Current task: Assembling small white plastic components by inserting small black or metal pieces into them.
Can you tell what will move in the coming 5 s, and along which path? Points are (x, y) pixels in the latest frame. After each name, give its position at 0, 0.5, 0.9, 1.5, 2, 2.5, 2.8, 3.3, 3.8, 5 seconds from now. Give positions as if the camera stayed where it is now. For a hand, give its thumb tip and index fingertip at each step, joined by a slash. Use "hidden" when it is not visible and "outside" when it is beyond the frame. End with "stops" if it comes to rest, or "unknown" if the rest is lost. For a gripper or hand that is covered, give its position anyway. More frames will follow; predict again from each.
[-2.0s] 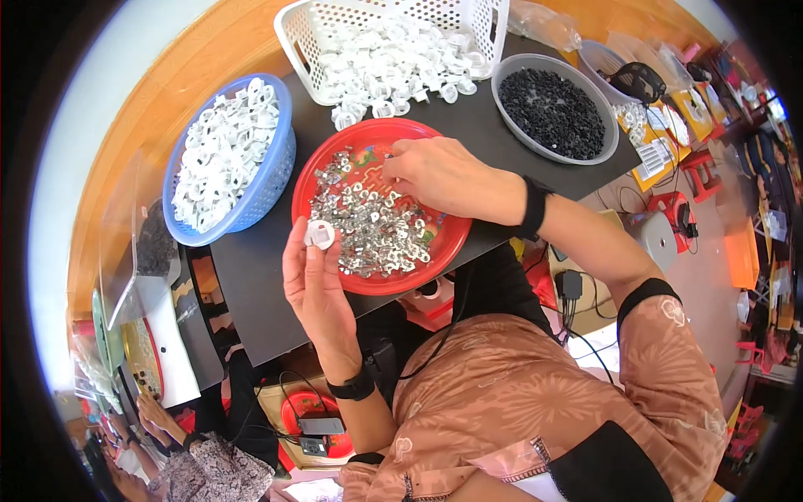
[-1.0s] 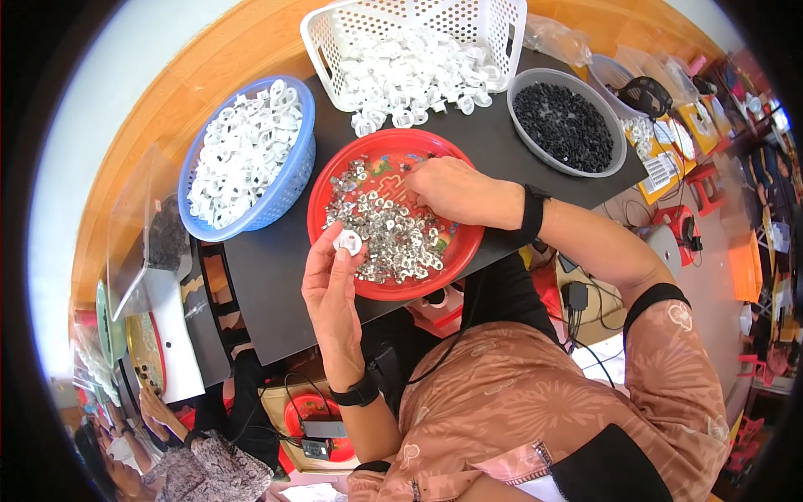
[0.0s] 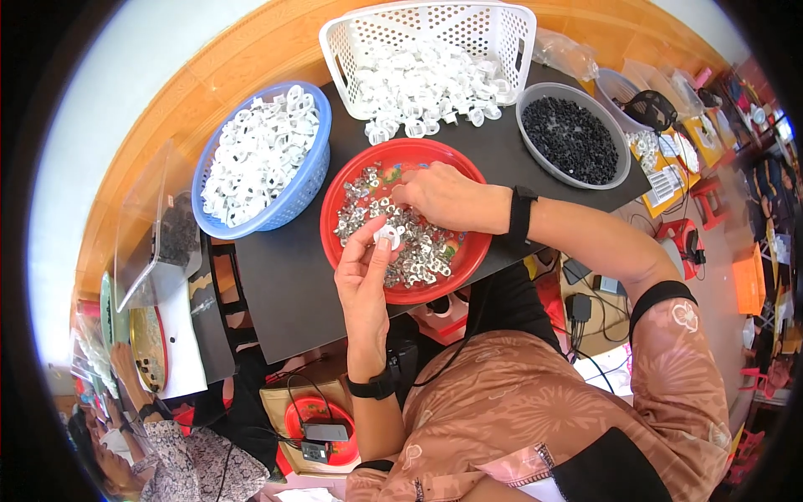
round white plastic housing: (389, 237) (392, 236) (402, 247) (400, 248) (395, 231) (388, 234) (393, 235) (389, 234) (392, 234) (375, 244)
small silver metal clip: hidden (390, 214) (389, 226) (388, 227) (401, 230) (400, 232) (399, 233) (395, 238) (398, 237) hidden
right hand: (418, 204)/(408, 199) (399, 218)/(398, 217) (404, 229)/(401, 220) (403, 229)/(411, 224) (422, 236)/(420, 228) (410, 248)/(411, 240) (416, 232)/(413, 221) (408, 233)/(409, 227) (414, 231)/(416, 227) (437, 168)/(440, 166)

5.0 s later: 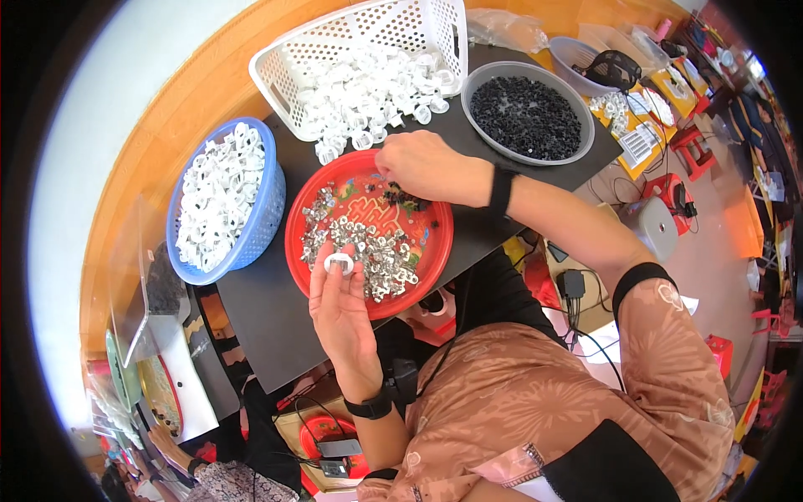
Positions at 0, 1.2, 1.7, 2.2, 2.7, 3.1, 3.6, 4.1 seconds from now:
round white plastic housing: (339, 264) (263, 173) (284, 134) (291, 120) (287, 106) (291, 104) (302, 121) (297, 117)
small black insert: hidden (262, 149) (275, 113) (283, 98) (282, 87) (287, 89) (290, 102) (289, 85)
left hand: (333, 267)/(328, 244) (257, 160)/(264, 153) (265, 126)/(272, 121) (276, 109)/(284, 105) (266, 108)/(281, 89) (271, 112)/(281, 93) (281, 114)/(288, 106) (274, 111)/(294, 95)
right hand: (391, 175)/(394, 172) (275, 149)/(267, 142) (287, 107)/(282, 96) (296, 95)/(301, 83) (297, 92)/(301, 75) (303, 93)/(310, 78) (302, 99)/(311, 89) (302, 88)/(313, 76)

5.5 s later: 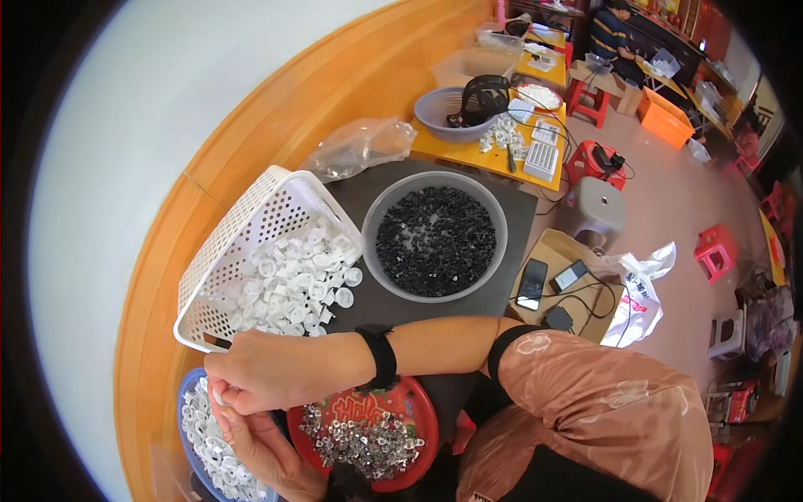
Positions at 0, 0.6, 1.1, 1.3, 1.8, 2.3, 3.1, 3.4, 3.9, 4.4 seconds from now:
round white plastic housing: (218, 394) (224, 388) (193, 411) hidden hidden hidden hidden hidden hidden hidden
round white plastic housing: hidden hidden hidden hidden hidden (266, 344) (226, 378) (224, 397) (279, 489) (336, 488)
left hand: (222, 408)/(213, 373) (231, 399)/(220, 373) (190, 430)/(196, 404) (180, 441)/(187, 401) (177, 452)/(171, 433) (205, 412)/(206, 384) (214, 400)/(210, 367) (206, 425)/(202, 381) outside/(252, 480) outside/(313, 482)
right hand: (229, 397)/(234, 384) (232, 393)/(223, 383) (239, 379)/(240, 368) (238, 383)/(243, 372) (296, 331)/(292, 325) (269, 338)/(266, 332) (246, 357)/(251, 348) (334, 354)/(336, 349) (344, 353)/(348, 350) (346, 354)/(347, 349)

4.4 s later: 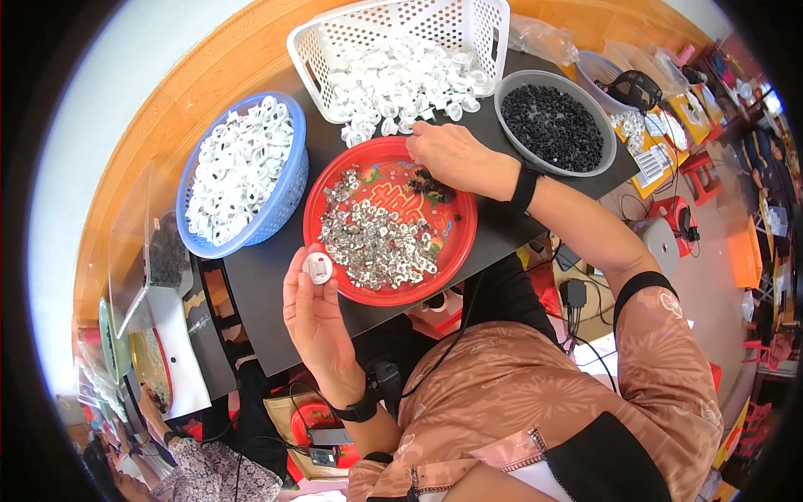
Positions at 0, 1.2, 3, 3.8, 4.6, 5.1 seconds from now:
round white plastic housing: (317, 267) (311, 270) (316, 281) (309, 167) hidden hidden
small silver metal clip: hidden hidden hidden (307, 138) (327, 57) (327, 64)
left hand: (298, 275)/(296, 250) (292, 277)/(294, 254) (292, 288)/(299, 263) (294, 161)/(298, 146) (315, 65)/(317, 63) (309, 66)/(314, 68)
right hand: (421, 157)/(424, 155) (464, 182)/(468, 176) (427, 221)/(428, 211) (320, 136)/(318, 131) (341, 60)/(335, 52) (343, 61)/(343, 60)

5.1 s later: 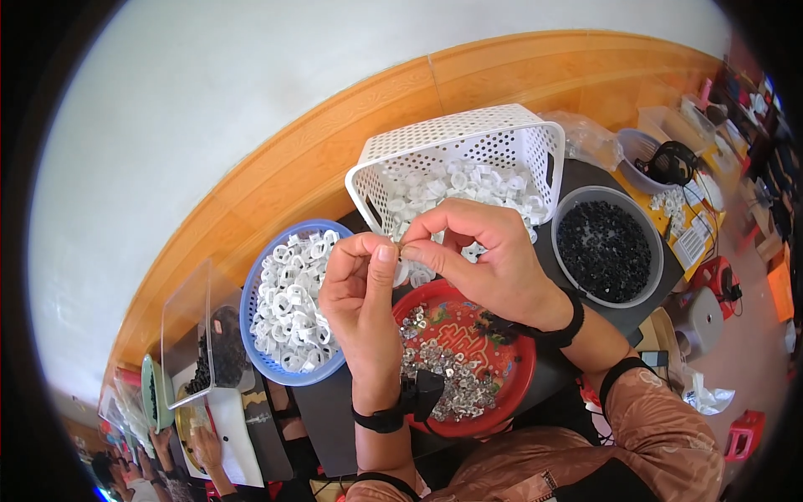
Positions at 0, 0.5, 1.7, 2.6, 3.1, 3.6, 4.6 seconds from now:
round white plastic housing: hidden (408, 264) (403, 231) (416, 228) (403, 241) (402, 234) (436, 219)
small silver metal clip: (400, 246) (406, 237) hidden (420, 227) hidden hidden hidden
left hand: (381, 245)/(386, 246) (379, 244)/(390, 237) (383, 243)/(387, 214) (395, 237)/(398, 207) (392, 244)/(393, 218) (394, 241)/(393, 207) (427, 228)/(434, 200)
right hand: (417, 248)/(416, 243) (424, 245)/(431, 239) (424, 256)/(422, 238) (435, 226)/(434, 216) (429, 235)/(423, 228) (432, 234)/(425, 222) (462, 218)/(455, 206)

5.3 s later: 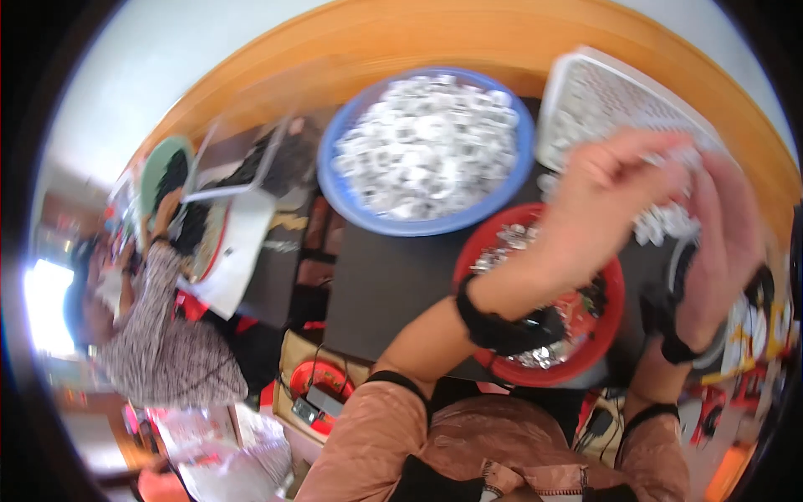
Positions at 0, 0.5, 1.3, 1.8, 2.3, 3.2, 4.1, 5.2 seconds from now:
round white plastic housing: (681, 158) (580, 90) (602, 101) (575, 107) (585, 107) (610, 104) (612, 106) hidden
small silver metal clip: hidden (579, 93) (575, 104) (573, 111) (580, 112) (606, 108) (607, 107) hidden
left hand: (671, 176)/(677, 142) (535, 74)/(576, 78) (574, 87)/(580, 69) (541, 87)/(559, 66) (555, 87)/(579, 71) (591, 91)/(614, 72) (589, 91)/(616, 72) (609, 336)/(622, 312)
right hand: (704, 182)/(701, 157) (585, 224)/(584, 218) (554, 233)/(559, 234) (594, 203)/(587, 192) (575, 237)/(580, 234) (573, 324)/(576, 320) (565, 320)/(569, 313) (563, 306)/(568, 297)

